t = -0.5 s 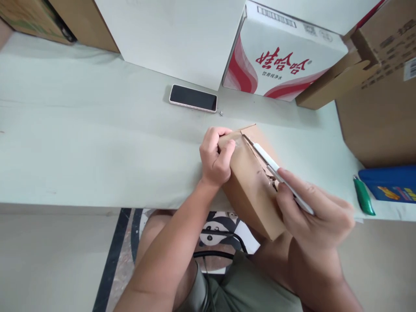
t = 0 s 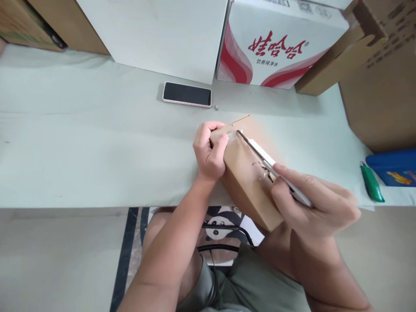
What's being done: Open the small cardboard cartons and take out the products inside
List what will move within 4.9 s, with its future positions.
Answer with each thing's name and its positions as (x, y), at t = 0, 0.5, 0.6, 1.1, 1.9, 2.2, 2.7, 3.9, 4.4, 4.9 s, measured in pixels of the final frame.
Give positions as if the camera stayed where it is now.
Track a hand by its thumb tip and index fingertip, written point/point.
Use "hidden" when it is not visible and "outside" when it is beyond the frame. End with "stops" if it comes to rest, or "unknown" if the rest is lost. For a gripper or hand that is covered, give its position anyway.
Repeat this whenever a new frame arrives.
small plain brown carton: (251, 172) (251, 169) (252, 169) (253, 169) (259, 173) (256, 173) (256, 167) (276, 170) (285, 174) (275, 169)
white utility knife: (273, 168) (265, 162) (265, 162) (271, 170) (287, 147) (290, 142) (282, 138) stops
yellow WATER product box: hidden hidden hidden hidden (266, 164) (266, 164) (266, 164) (266, 164) (270, 175) (245, 165)
left hand: (223, 133)/(223, 131) (222, 134)/(223, 131) (222, 133)/(222, 131) (223, 131)/(223, 130) (222, 130)/(219, 131) (219, 131)/(216, 131) (212, 130)/(208, 128) (217, 149)/(214, 169) (296, 149)/(268, 156) (267, 141)/(249, 148)
right hand: (282, 177)/(269, 172) (276, 172)/(260, 164) (277, 173)/(259, 163) (282, 179)/(264, 168) unknown

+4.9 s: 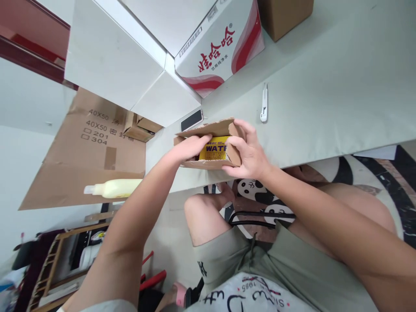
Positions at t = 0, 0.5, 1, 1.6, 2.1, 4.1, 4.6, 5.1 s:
small plain brown carton: (208, 147) (213, 144) (210, 144) (218, 141) (213, 124) (210, 121) (210, 121) (202, 126)
yellow WATER product box: (214, 149) (211, 141) (217, 138) (162, 128) (179, 174) hidden (260, 15) (260, 15)
left hand: (210, 129)/(202, 140) (216, 133)/(208, 140) (226, 145)/(211, 150) (138, 128)/(146, 123) (162, 193)/(183, 180) (193, 140)/(198, 145) (190, 139)/(196, 144) (185, 145)/(191, 148)
right hand: (220, 168)/(220, 144) (217, 165)/(218, 143) (218, 166)/(223, 142) (218, 165)/(225, 134) (226, 141)/(234, 114) unknown

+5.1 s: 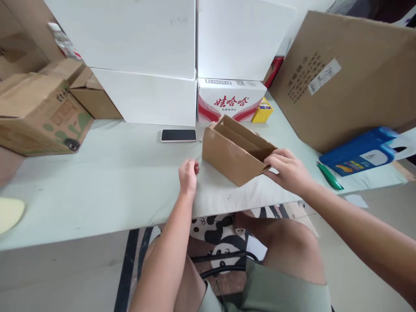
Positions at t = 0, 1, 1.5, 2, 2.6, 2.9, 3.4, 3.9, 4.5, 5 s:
small plain brown carton: (237, 152) (286, 118) (277, 113) (269, 102) (272, 110) stops
white utility knife: (254, 156) (254, 156) (254, 156) (254, 156) (254, 156) (254, 156) (254, 156) (254, 156) (254, 155) (275, 160)
taped brown carton with green print: (42, 114) (42, 114) (42, 114) (42, 114) (42, 114) (47, 128) (78, 118) (194, 181) (206, 199) (233, 202)
left hand: (194, 161)/(197, 167) (197, 156)/(200, 163) (194, 156)/(198, 164) (188, 155)/(192, 163) (127, 171)/(138, 178) (105, 174)/(119, 189) (104, 177)/(116, 187) (107, 171)/(107, 169) (169, 155)/(167, 153) (205, 155)/(204, 153)
right hand: (262, 168)/(264, 168) (295, 131)/(299, 131) (285, 120)/(288, 116) (257, 122)/(255, 105) (102, 143)/(81, 133) (29, 144)/outside (68, 138)/(57, 124) (234, 174)/(231, 165) (249, 169)/(253, 163) (274, 160)/(273, 157)

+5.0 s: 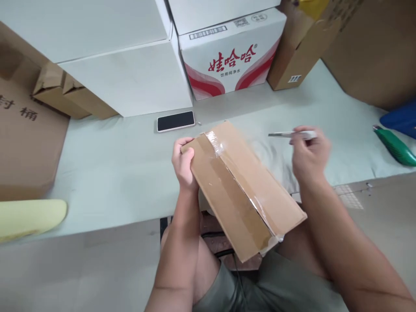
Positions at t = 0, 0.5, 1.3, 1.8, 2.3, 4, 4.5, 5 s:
white utility knife: (296, 135) (292, 192) (278, 184) (287, 188) hidden (380, 179) stops
taped brown carton with green print: (242, 189) (254, 185) (255, 181) (252, 185) (251, 181) (230, 152) (207, 141) (215, 146)
left hand: (190, 147)/(191, 143) (202, 150)/(201, 148) (202, 150)/(202, 150) (202, 151)/(200, 150) (249, 193)/(243, 164) (230, 169)/(228, 170) (212, 127)/(208, 117) (279, 155)/(255, 131)
right hand: (293, 136)/(293, 133) (267, 204)/(268, 207) (256, 185)/(245, 174) (265, 186)/(253, 178) unknown

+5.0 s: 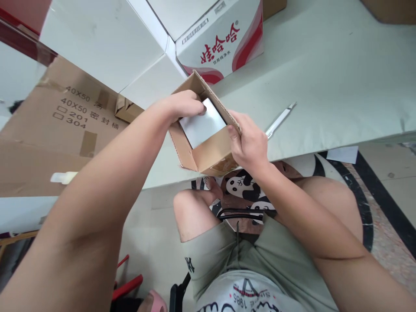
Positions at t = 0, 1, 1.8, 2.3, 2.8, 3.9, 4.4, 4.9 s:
taped brown carton with green print: (205, 126) (206, 138) (209, 139) (215, 142) (213, 143) (216, 137) (219, 142) (215, 117)
white and pale blue product box: (203, 124) (190, 129) (199, 134) (205, 137) (211, 140) hidden (210, 130) hidden
left hand: (227, 119)/(212, 105) (197, 121)/(198, 113) (207, 115)/(205, 105) unknown
right hand: (228, 125)/(221, 112) (230, 126)/(224, 116) (214, 161)/(220, 157) (254, 151)/(254, 157) (246, 154)/(242, 155) (233, 151)/(235, 151) (226, 165)/(235, 153) (225, 136)/(237, 125)

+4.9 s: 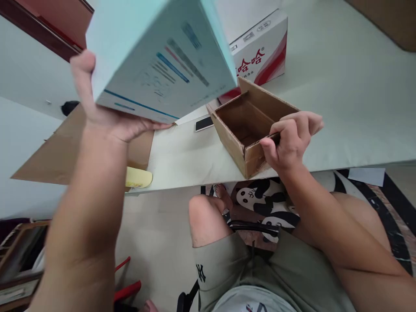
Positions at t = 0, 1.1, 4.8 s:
taped brown carton with green print: (250, 126) hidden (326, 32)
white and pale blue product box: hidden (233, 131) (250, 55)
right hand: (262, 143)/(268, 134) (223, 180)/(234, 136) outside

